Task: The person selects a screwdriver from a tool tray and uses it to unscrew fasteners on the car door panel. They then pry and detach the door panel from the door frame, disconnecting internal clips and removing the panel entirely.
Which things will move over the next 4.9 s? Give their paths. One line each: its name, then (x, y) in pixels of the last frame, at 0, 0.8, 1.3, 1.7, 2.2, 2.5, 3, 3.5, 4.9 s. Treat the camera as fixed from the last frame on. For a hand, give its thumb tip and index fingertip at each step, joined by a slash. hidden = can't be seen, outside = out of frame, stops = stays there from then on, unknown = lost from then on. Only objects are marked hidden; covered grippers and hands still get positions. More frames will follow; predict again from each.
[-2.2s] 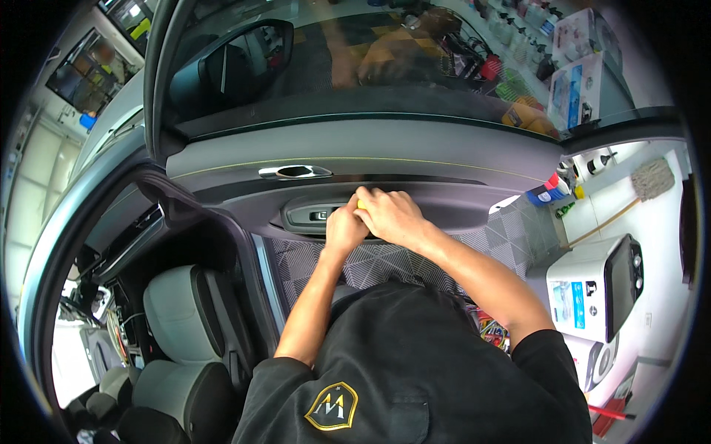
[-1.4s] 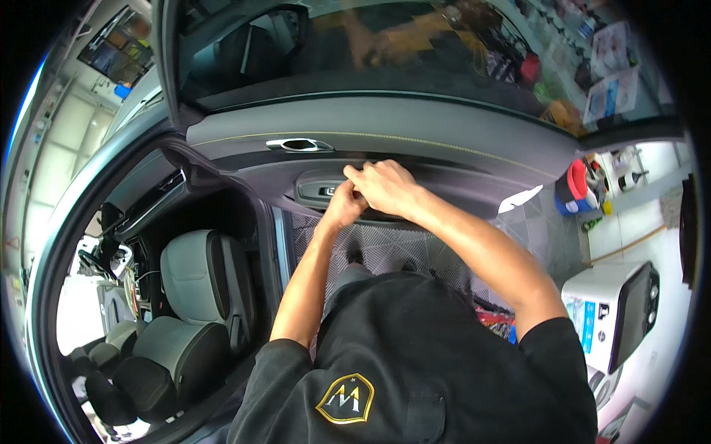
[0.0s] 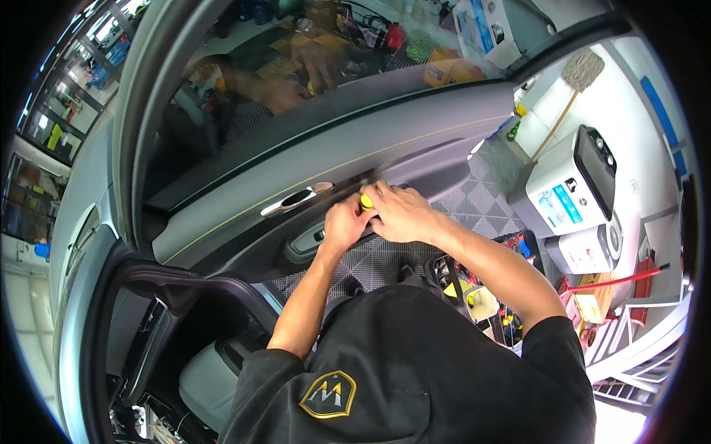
yellow and black screwdriver: (366, 201) (367, 197) (368, 202) (369, 207) (371, 212) (394, 208) (420, 206) (462, 219) (410, 196)
left hand: (374, 213)/(363, 206) (366, 214)/(352, 207) (375, 211)/(364, 210) (367, 213)/(355, 205) (368, 218)/(363, 212) (364, 217)/(360, 217) (361, 216)/(356, 216) (351, 220)/(345, 223) (374, 224)/(368, 206)
right hand: (375, 217)/(371, 196) (373, 219)/(361, 196) (371, 220)/(370, 199) (376, 219)/(366, 201) (384, 218)/(374, 202) (396, 210)/(397, 197) (426, 206)/(428, 200) (473, 216)/(472, 212) (416, 194)/(414, 186)

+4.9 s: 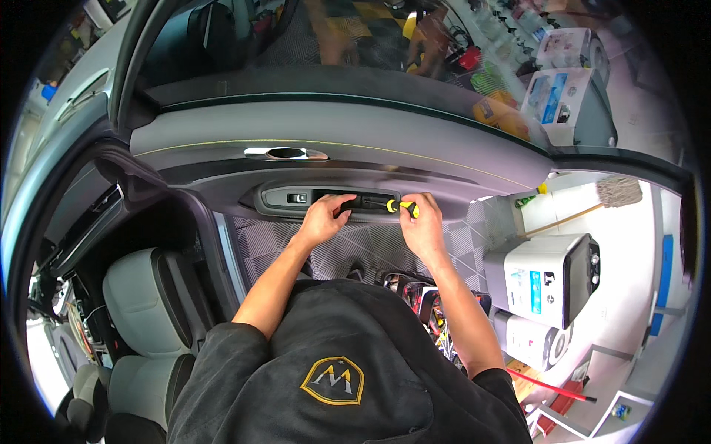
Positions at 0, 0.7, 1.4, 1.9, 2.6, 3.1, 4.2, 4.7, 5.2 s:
yellow and black screwdriver: (398, 206) (378, 198) (382, 202) (372, 197) (381, 196) (381, 188) (367, 189) (377, 191) (374, 196)
left hand: (350, 213)/(354, 194) (367, 208)/(371, 190) (378, 208)/(382, 191) (370, 206)/(364, 193) (380, 203)/(373, 192) (384, 207)/(375, 194) (365, 199)/(355, 192) (376, 198)/(367, 186) (368, 196)/(362, 185)
right hand: (403, 208)/(406, 199) (385, 205)/(392, 187) (375, 204)/(388, 189) (380, 204)/(378, 189) (384, 203)/(382, 186) (382, 205)/(375, 189) (370, 201)/(377, 186) (376, 202)/(379, 189) (377, 202)/(379, 181)

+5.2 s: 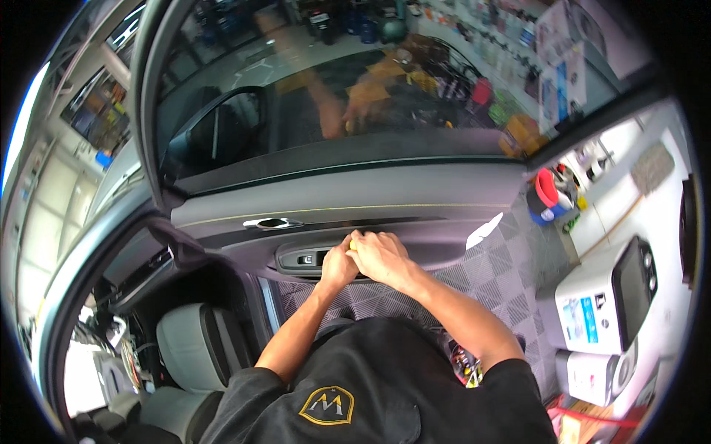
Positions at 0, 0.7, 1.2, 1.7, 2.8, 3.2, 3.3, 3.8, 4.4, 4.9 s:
yellow and black screwdriver: (351, 251) (375, 250) (386, 257) (408, 262) (366, 255) (352, 253) (351, 255) (335, 251) (325, 257) (330, 256)
left hand: (362, 253)/(356, 243) (359, 260)/(363, 256) (366, 258)/(361, 259) (358, 258)/(354, 260) (339, 259)/(342, 257) (343, 264)/(349, 255) (342, 264)/(346, 255) (342, 265)/(344, 251) (355, 263)/(357, 261) (355, 259)/(355, 256)
right hand: (354, 256)/(355, 237) (384, 255)/(385, 241) (392, 262)/(398, 248) (424, 269)/(430, 257) (372, 257)/(380, 246) (356, 255)/(365, 244) (356, 256)/(365, 246) (346, 265)/(337, 254) (335, 270)/(327, 250) (335, 264)/(328, 243)

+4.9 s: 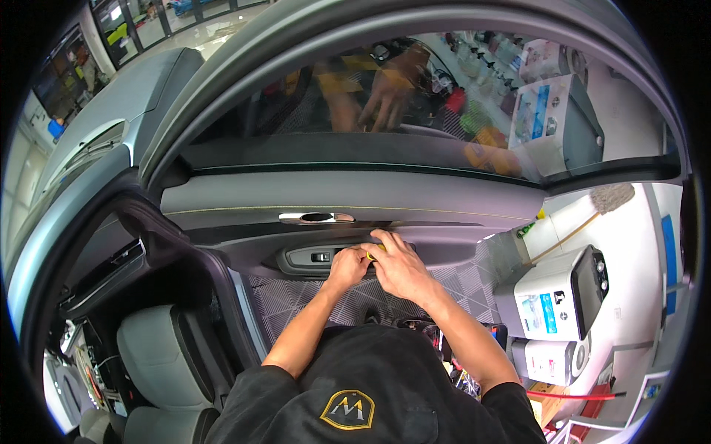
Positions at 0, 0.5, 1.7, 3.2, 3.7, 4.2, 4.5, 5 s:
yellow and black screwdriver: (370, 255) (371, 256) (456, 272) (458, 404) (451, 400) stops
neon green tape roll: hidden hidden hidden (505, 363) (497, 361) (488, 381) (485, 379) (476, 363)
left hand: (372, 257)/(371, 254) (364, 258)/(359, 253) (337, 257)/(337, 262) (464, 425)/(462, 422) (405, 379)/(397, 389) (441, 382)/(443, 380) (433, 378)/(425, 390) (497, 438)/(481, 443)
right hand: (376, 263)/(371, 242) (376, 257)/(379, 250) (477, 273)/(475, 275) (457, 407)/(462, 404) (469, 365)/(472, 357) (464, 388)/(466, 384) (472, 382)/(474, 381) (468, 373)/(478, 365)

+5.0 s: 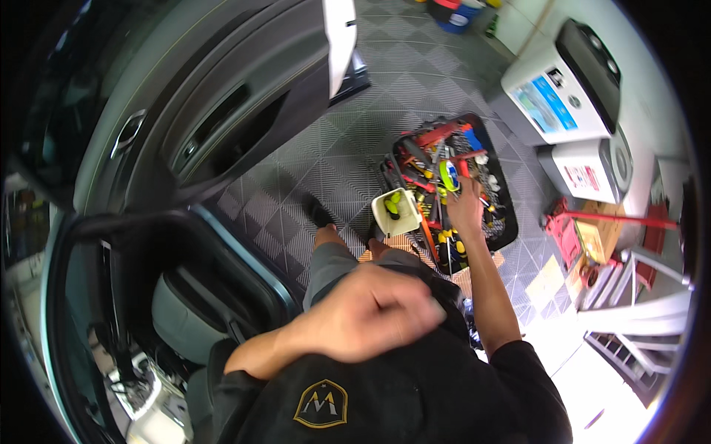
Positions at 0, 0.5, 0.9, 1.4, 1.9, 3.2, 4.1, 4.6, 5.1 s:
yellow and black screwdriver: (444, 240) (444, 240) (444, 240) (444, 240) (444, 240) (444, 240) (444, 240) (454, 236) (454, 202)
small clear amber jar: (478, 186) (478, 186) (477, 178) (468, 193) (401, 209) (261, 212) (283, 221) (279, 225) (295, 213)
left hand: (431, 315)/(408, 324) (344, 234)/(346, 250) (353, 243)/(352, 248) (403, 209)/(407, 201) (383, 204)/(389, 191) (272, 220)/(267, 197) (287, 233)/(286, 208) (284, 233)/(278, 210) (297, 219)/(290, 204)
right hand: (451, 194)/(461, 179) (471, 202)/(474, 194) (473, 185)/(481, 176) (461, 204)/(474, 176) (419, 186)/(404, 189) (435, 268)/(447, 259) (455, 248)/(462, 235) (450, 239)/(462, 230) (451, 202)/(464, 196)

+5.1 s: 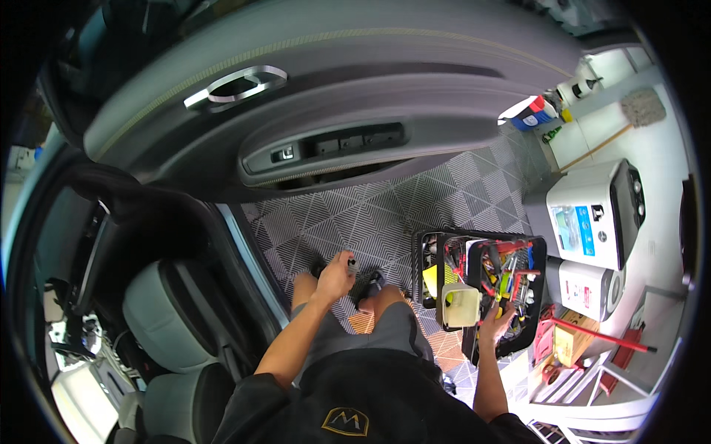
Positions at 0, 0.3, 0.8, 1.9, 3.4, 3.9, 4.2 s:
yellow and black screwdriver: (500, 307) (519, 317) hidden (395, 198) (340, 206) stops
small clear amber jar: (351, 266) (379, 238) (403, 212) (394, 216) stops
left hand: (351, 273)/(349, 255) (362, 245)/(363, 233) (400, 212)/(403, 207) (318, 195)/(324, 189) (325, 191)/(333, 181) (321, 190)/(329, 183) (317, 189)/(322, 183)
right hand: (497, 306)/(507, 304) (521, 312)/(532, 311) (525, 373)/(532, 377) (401, 200)/(395, 198) (348, 211)/(342, 212) (350, 214)/(352, 211) (352, 210)/(344, 213)

